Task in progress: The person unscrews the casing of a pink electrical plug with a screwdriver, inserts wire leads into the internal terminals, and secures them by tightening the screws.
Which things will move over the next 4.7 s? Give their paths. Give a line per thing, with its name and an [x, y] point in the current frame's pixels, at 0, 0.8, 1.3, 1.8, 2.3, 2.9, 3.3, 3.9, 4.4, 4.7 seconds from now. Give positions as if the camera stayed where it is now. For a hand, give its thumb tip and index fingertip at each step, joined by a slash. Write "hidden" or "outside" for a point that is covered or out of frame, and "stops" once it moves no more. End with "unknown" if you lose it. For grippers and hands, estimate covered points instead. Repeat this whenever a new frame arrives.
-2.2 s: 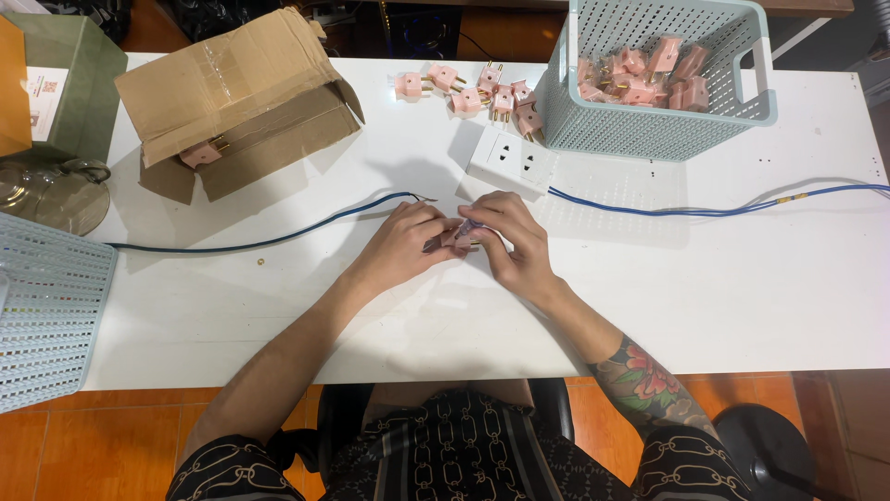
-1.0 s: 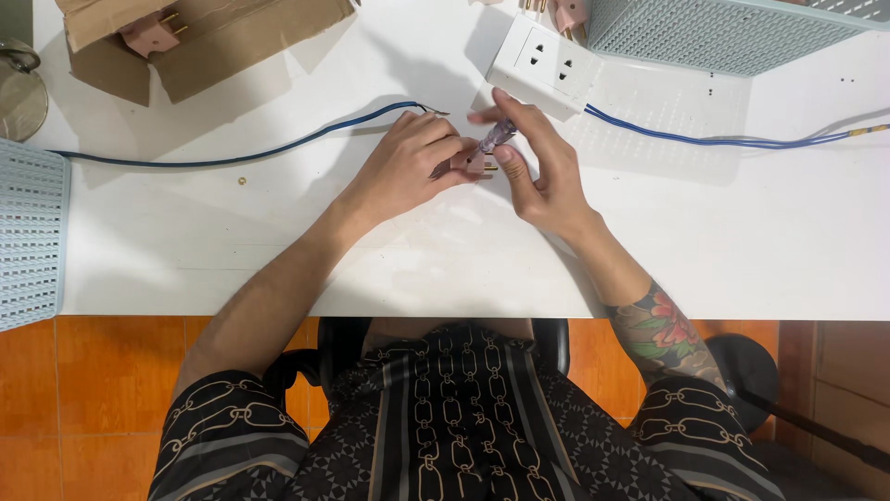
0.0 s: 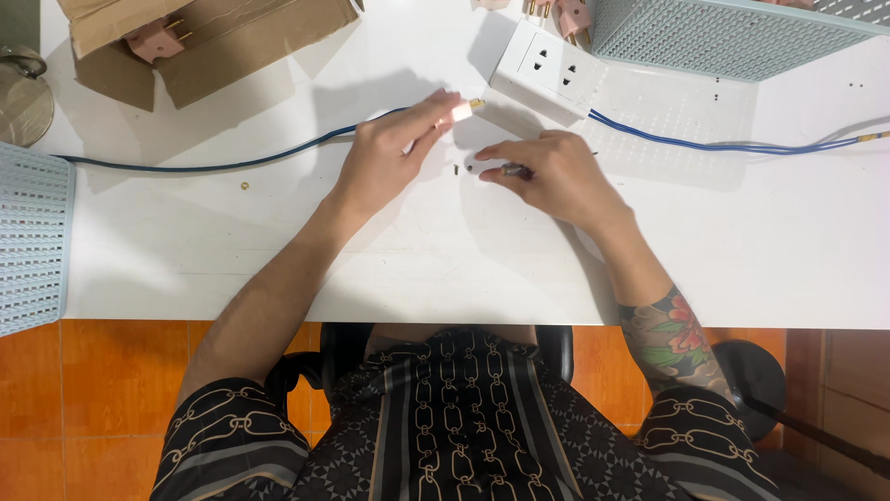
pink plug body: [458, 111] [429, 86] [427, 85] [428, 92] [431, 92] [468, 152] [469, 159] [474, 164] [456, 187] [462, 189]
pink plug cover: hidden hidden hidden hidden hidden hidden hidden [504, 153] [476, 148] [486, 116]
clear-handled screwdriver: [535, 167] [510, 188] [522, 174] [508, 180] [517, 164] [524, 168] [522, 166] [537, 159] [527, 166] [527, 148]
small metal screw: [456, 170] [450, 168] [462, 148] [457, 133] [449, 113] stops
small metal nut: [470, 168] [470, 168] [469, 143] [468, 135] [468, 124] [466, 110] stops
left hand: [443, 127]/[456, 102] [428, 102]/[421, 66] [428, 101]/[419, 65] [425, 97]/[425, 71] [429, 99]/[428, 75] [469, 171]/[477, 133] [468, 177]/[463, 158] [475, 194]/[478, 141] [466, 195]/[453, 177] [471, 193]/[451, 180]
right hand: [483, 177]/[481, 160] [469, 178]/[453, 170] [507, 163]/[474, 153] [487, 170]/[451, 157] [498, 151]/[469, 132] [478, 164]/[483, 135] [481, 172]/[484, 148] [499, 152]/[509, 163] [494, 158]/[487, 152] [493, 139]/[495, 117]

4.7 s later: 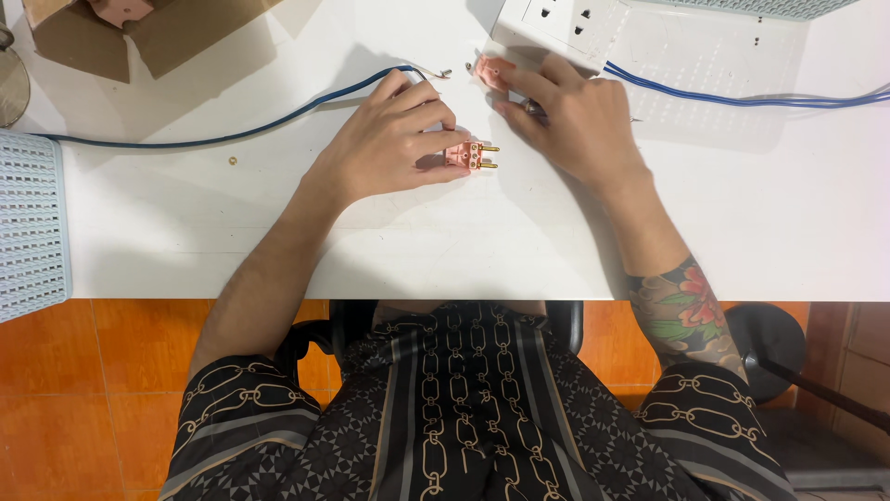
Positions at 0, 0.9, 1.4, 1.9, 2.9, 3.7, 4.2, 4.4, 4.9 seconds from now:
clear-handled screwdriver: [537, 107] [554, 94] [512, 119] [506, 128] [490, 146] [491, 149] [546, 80] [527, 98] [509, 113]
left hand: [475, 160]/[453, 146] [483, 159]/[467, 141] [487, 161]/[460, 145] [486, 159]/[457, 145] [481, 165]/[473, 144] [486, 174]/[472, 146] [468, 117]/[463, 103] [474, 139]/[467, 117] [484, 167]/[464, 143]
right hand: [500, 97]/[501, 72] [558, 103]/[534, 59] [506, 125]/[495, 102] [504, 128]/[489, 104] [490, 152]/[480, 124] [491, 151]/[480, 122] [563, 83]/[565, 36] [533, 95]/[536, 58] [503, 113]/[506, 87]

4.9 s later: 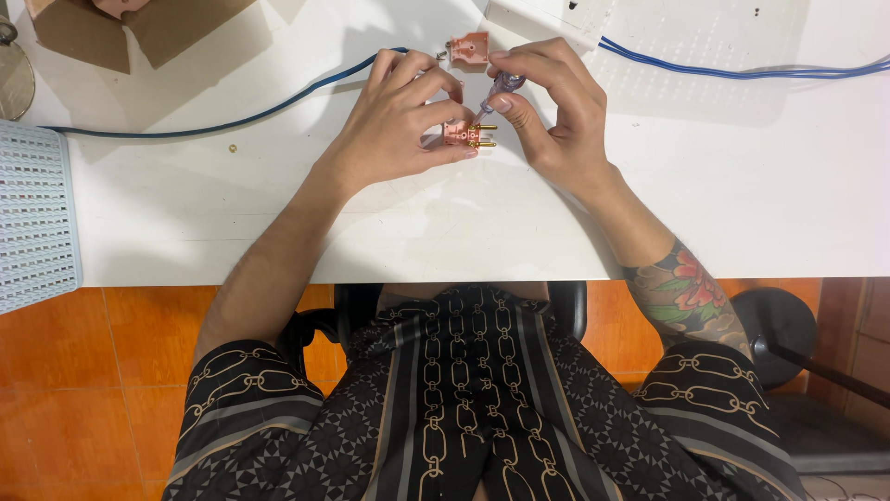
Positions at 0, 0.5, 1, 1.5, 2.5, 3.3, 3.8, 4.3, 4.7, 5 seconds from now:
clear-handled screwdriver: [501, 92] [494, 103] [497, 102] [493, 105] [488, 104] [474, 127] [480, 125] [567, 69] [542, 85] [507, 46]
dark blue cable with stripped leads: [236, 124] [236, 124] [236, 124] [236, 124] [236, 124] [236, 124] [236, 124] [236, 124] [270, 123] [271, 124]
left hand: [481, 150]/[460, 126] [482, 150]/[462, 127] [484, 150]/[458, 129] [484, 149]/[464, 126] [484, 156]/[462, 124] [483, 154]/[462, 126] [481, 154]/[463, 124] [469, 129]/[470, 78] [427, 53]/[422, 72] [431, 54]/[423, 77]
right hand: [495, 92]/[497, 66] [494, 104]/[494, 82] [482, 111]/[502, 82] [490, 110]/[492, 83] [494, 104]/[486, 75] [482, 125]/[468, 109] [484, 123]/[468, 103] [569, 81]/[589, 80] [548, 101]/[546, 79] [476, 84]/[480, 71]

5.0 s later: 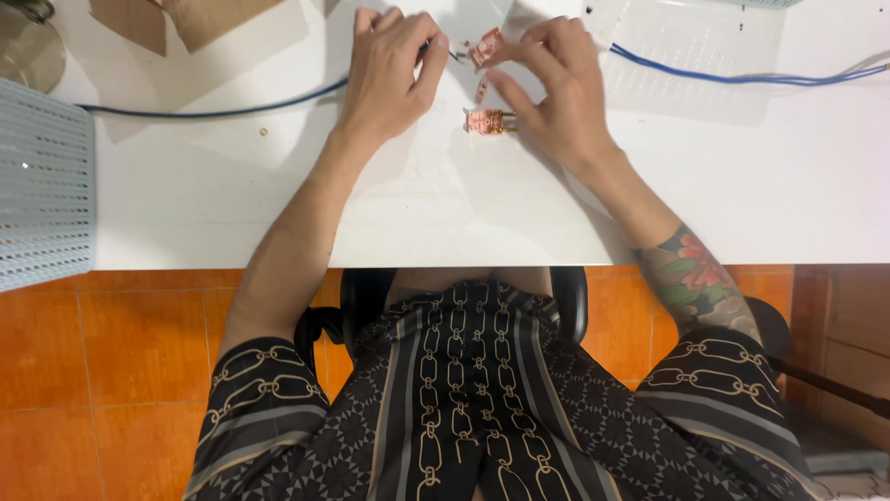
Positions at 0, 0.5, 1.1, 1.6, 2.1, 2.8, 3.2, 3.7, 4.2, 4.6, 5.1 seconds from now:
dark blue cable with stripped leads: [264, 107] [254, 91] [232, 101] [243, 104] [242, 98] [246, 106] stops
brass plug pin: hidden hidden hidden [504, 111] [502, 95] [493, 90] [514, 67] [515, 69] [512, 70] stops
left hand: [442, 36]/[431, 60] [458, 42]/[452, 65] [434, 33]/[432, 48] [492, 137]/[459, 106] [490, 134]/[464, 88] [465, 83]/[461, 83] [449, 56]/[440, 83] [456, 61]/[446, 84] stops
right hand: [490, 72]/[495, 57] [490, 66]/[493, 65] [517, 56]/[526, 59] [499, 117]/[517, 98] [505, 101]/[515, 93] [486, 93]/[488, 80] [511, 68]/[515, 62] [512, 68]/[516, 63] [508, 69]/[514, 66] [507, 71]/[512, 64] [504, 75]/[510, 67]

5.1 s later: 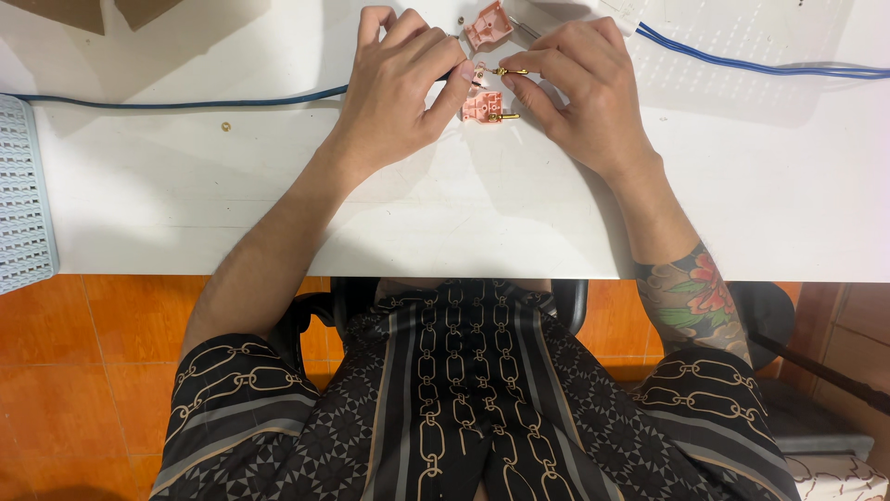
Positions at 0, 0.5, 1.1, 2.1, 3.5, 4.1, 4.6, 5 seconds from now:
pink plug body: [483, 107] [483, 107] [483, 107] [481, 95] [484, 96] stops
brass plug pin: [510, 71] [509, 72] [506, 88] [497, 85] stops
left hand: [464, 59]/[448, 80] [468, 64]/[450, 87] [477, 90]/[455, 109] [464, 100]/[475, 81] [473, 93]/[495, 84] [470, 97]/[492, 68] [466, 90]/[483, 79] [466, 98]/[498, 46]
right hand: [506, 72]/[513, 64] [503, 74]/[509, 68] [499, 93]/[502, 85] [501, 87]/[504, 86] [509, 85]/[504, 83] stops

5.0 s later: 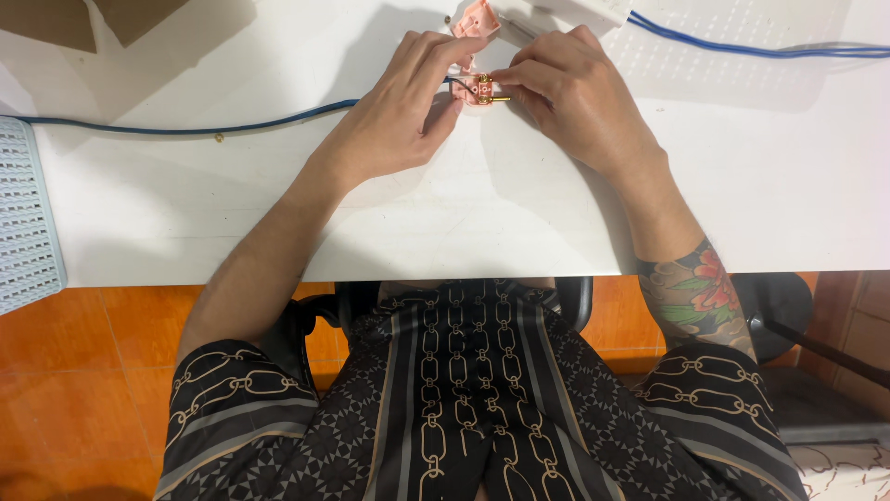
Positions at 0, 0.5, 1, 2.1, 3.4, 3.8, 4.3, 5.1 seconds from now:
clear-handled screwdriver: [520, 29] [520, 29] [520, 29] [564, 40] [537, 53] [531, 50] [527, 48] [517, 56]
left hand: [455, 99]/[484, 45] [461, 98]/[472, 92] [465, 87]/[467, 86] [459, 95]/[479, 72] stops
right hand: [502, 85]/[497, 79] [499, 91]/[497, 81] [496, 101]/[499, 94] [576, 58]/[591, 51] [522, 64]/[544, 17] [516, 54]/outside [531, 51]/[535, 1] [505, 62]/[516, 18]

